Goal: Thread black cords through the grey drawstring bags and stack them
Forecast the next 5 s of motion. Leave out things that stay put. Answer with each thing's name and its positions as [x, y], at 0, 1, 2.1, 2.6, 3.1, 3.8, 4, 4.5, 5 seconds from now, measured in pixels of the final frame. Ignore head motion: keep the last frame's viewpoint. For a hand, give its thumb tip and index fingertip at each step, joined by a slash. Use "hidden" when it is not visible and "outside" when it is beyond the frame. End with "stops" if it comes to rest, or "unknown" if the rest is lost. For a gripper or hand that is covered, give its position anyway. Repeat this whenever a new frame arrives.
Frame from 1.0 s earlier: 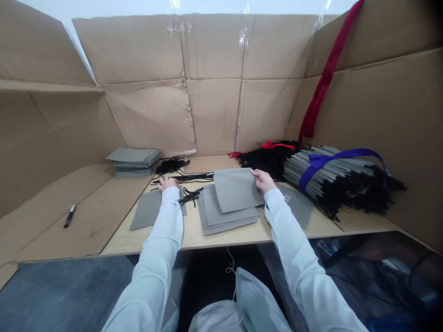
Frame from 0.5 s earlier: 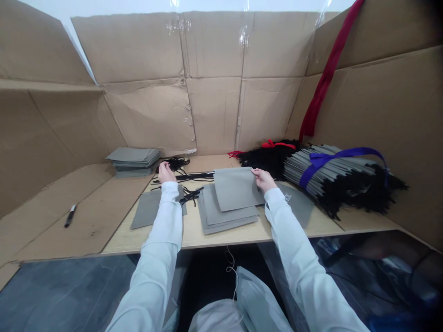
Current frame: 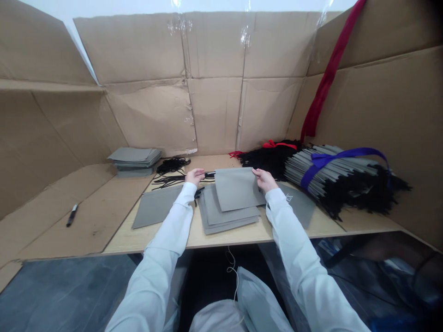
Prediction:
black cord: [207, 174] [207, 175] [195, 186] [189, 180] [184, 174] [190, 185] [190, 180] [210, 174] [211, 173]
left hand: [205, 175]/[203, 170] [202, 183]/[205, 176] [192, 191]/[196, 190] unknown

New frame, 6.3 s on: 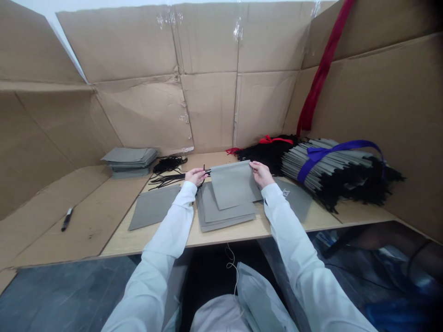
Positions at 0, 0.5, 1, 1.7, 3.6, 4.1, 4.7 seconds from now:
grey INTEX drawstring bag: [235, 184] [235, 186] [236, 187] [235, 188] [206, 186] [198, 176] [203, 185]
black cord: [206, 172] [210, 174] [210, 173] hidden [181, 175] [174, 163] [211, 207]
long metal threading needle: hidden hidden hidden hidden [259, 162] [254, 155] [271, 162]
left hand: [207, 172]/[203, 170] [214, 176]/[210, 175] [219, 179]/[215, 172] unknown
right hand: [249, 163]/[254, 162] [255, 162]/[258, 163] [257, 163]/[259, 162] [255, 161]/[258, 162] [285, 159]/[287, 162] [251, 156]/[245, 153] [257, 156]/[251, 149]

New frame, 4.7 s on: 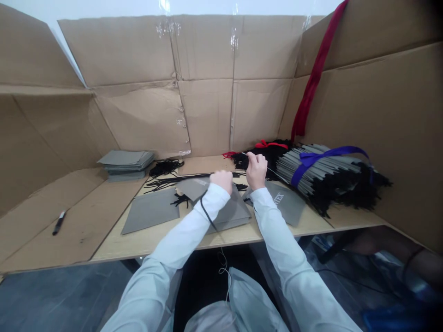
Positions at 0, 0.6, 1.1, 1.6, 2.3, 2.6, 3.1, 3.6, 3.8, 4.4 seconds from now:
grey INTEX drawstring bag: [197, 189] [215, 193] [213, 193] [213, 194] [202, 189] [201, 189] [191, 189] stops
black cord: [206, 210] [219, 207] [222, 205] [218, 202] [230, 206] [231, 204] [226, 208] [222, 209] [219, 209] [217, 209]
long metal threading needle: [265, 167] [262, 171] [263, 172] [261, 173] [259, 173] [257, 167] [255, 169] [250, 170] [247, 168] [250, 176]
left hand: [229, 181]/[228, 179] [213, 196]/[212, 192] [192, 206]/[194, 201] [209, 176]/[214, 172] [239, 190]/[238, 186] [238, 184]/[239, 184] [235, 186]/[234, 186] [228, 182]/[227, 181] [223, 178]/[225, 177] [220, 175]/[221, 173]
right hand: [251, 160]/[246, 154] [244, 163]/[240, 161] [244, 165]/[241, 162] [243, 168]/[238, 162] [244, 167]/[239, 164] [257, 163]/[252, 160] [276, 162]/[271, 160] [266, 165]/[264, 164] [262, 164]/[262, 163] [225, 177]/[221, 173]

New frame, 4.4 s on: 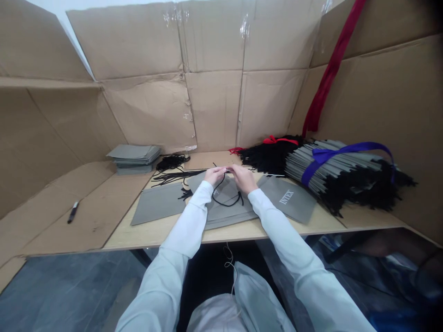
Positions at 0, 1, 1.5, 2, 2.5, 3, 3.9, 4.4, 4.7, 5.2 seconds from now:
grey INTEX drawstring bag: [199, 184] [199, 184] [199, 184] [199, 184] [199, 184] [206, 183] [213, 193] [213, 195] [212, 196] [214, 202]
black cord: [224, 205] [223, 204] [224, 204] [225, 203] [226, 204] [234, 198] [228, 196] [229, 196] [229, 195] [230, 192]
long metal threading needle: [258, 172] [257, 173] [256, 167] [260, 173] [265, 178] [269, 184] [259, 179] [268, 174] [265, 176] [261, 176]
left hand: [227, 170]/[227, 169] [218, 174]/[219, 169] [226, 178]/[224, 172] [227, 172]/[226, 171] [229, 176]/[228, 173] [231, 194]/[240, 189] [215, 179]/[218, 177] [213, 180]/[219, 178] [215, 180]/[218, 178] [219, 182]/[219, 181]
right hand: [232, 173]/[227, 169] [232, 173]/[229, 174] [235, 171]/[230, 172] [229, 174]/[225, 171] [227, 180]/[225, 177] [243, 174]/[243, 175] [234, 185]/[234, 185] [231, 177]/[228, 176] [230, 177]/[227, 175] [229, 181]/[228, 180]

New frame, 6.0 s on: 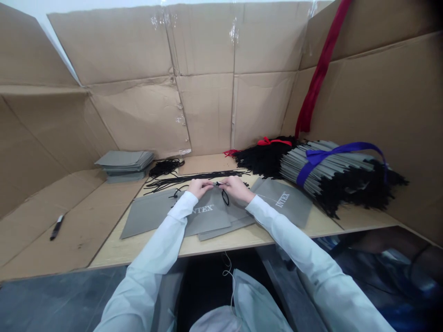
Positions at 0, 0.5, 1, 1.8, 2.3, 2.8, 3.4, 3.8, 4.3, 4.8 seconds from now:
grey INTEX drawstring bag: [206, 211] [208, 210] [209, 211] [208, 214] [208, 216] [208, 214] [206, 213] [212, 211] [216, 212] [220, 210]
long metal threading needle: [253, 186] [258, 186] [256, 175] [252, 181] [251, 174] [251, 172] [242, 175] [221, 172] [223, 171] [224, 170]
left hand: [213, 186]/[214, 185] [213, 187]/[213, 185] [214, 188]/[216, 187] [219, 192]/[216, 189] [218, 194]/[217, 189] [218, 190]/[217, 186] [213, 190]/[211, 189] [214, 181]/[212, 180] stops
right hand: [220, 187]/[221, 190] [226, 187]/[226, 187] [225, 188]/[223, 187] [226, 190]/[224, 188] [226, 189]/[224, 189] [228, 187]/[226, 184] [261, 162]/[263, 160] [227, 166]/[229, 165] [228, 163]/[229, 162] [230, 163]/[231, 160]

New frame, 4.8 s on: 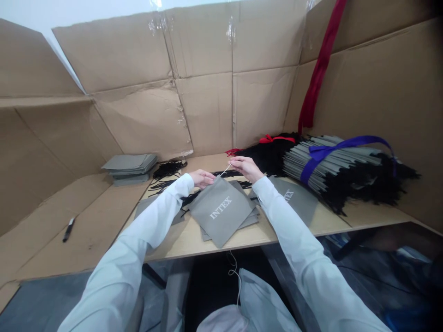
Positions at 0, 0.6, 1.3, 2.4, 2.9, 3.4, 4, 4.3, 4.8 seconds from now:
grey INTEX drawstring bag: [222, 210] [224, 206] [223, 201] [234, 192] stops
left hand: [214, 183]/[217, 179] [217, 181]/[218, 176] [218, 168]/[217, 167] [208, 178]/[208, 179] [207, 177]/[204, 174] [203, 174]/[202, 172] [200, 175]/[198, 170] [197, 174]/[195, 171] [199, 177]/[197, 176]
right hand: [231, 163]/[232, 160] [230, 167]/[229, 163] [225, 173]/[224, 168] [242, 169]/[243, 164] [243, 169]/[243, 164] [239, 171]/[238, 167] [242, 168]/[243, 163] stops

